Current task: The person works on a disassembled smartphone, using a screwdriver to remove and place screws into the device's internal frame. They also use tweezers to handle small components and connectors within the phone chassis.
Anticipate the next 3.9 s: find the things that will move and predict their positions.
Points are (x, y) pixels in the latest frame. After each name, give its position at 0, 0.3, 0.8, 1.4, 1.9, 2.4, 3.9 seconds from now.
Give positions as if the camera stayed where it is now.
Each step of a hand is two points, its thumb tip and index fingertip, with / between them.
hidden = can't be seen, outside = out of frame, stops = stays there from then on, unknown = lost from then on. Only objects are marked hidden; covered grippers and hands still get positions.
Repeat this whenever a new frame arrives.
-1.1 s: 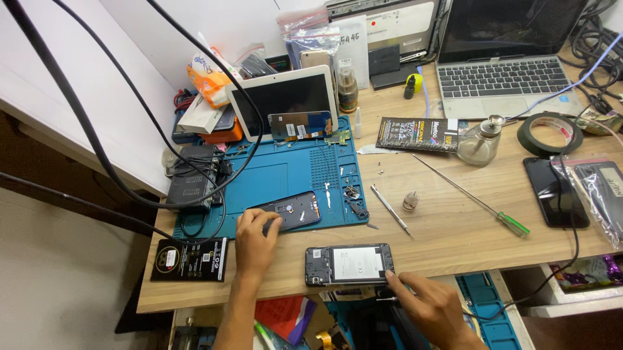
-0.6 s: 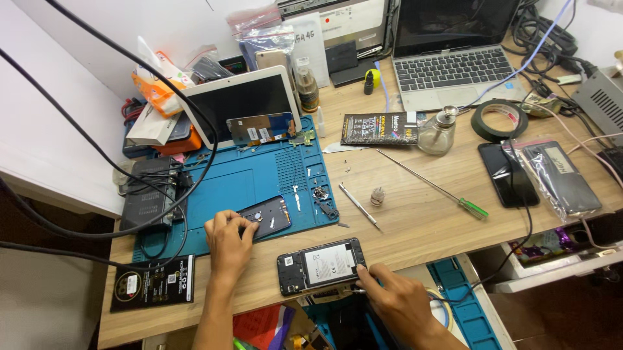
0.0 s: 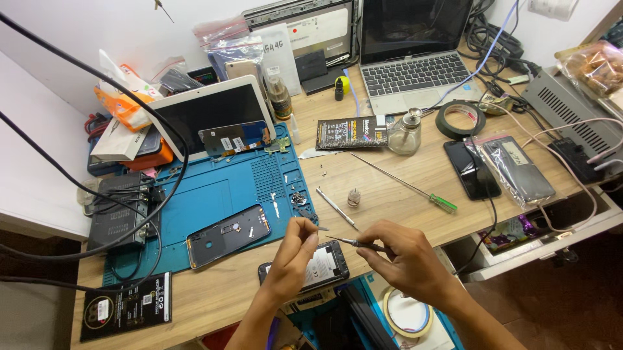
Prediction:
precision screwdriver with red cap: (365, 245) (365, 245) (364, 242) (368, 223) (351, 234) hidden hidden
left hand: (313, 235)/(316, 237) (321, 233)/(311, 222) (324, 234)/(314, 221) (328, 233)/(315, 222) (320, 263)/(332, 221) (322, 272)/(329, 221) (250, 219)/(246, 223)
right hand: (357, 252)/(357, 245) (356, 250)/(356, 244) (357, 248)/(356, 242) (362, 229)/(368, 219) (346, 237)/(350, 229) (340, 234)/(342, 230) (338, 241)/(329, 225)

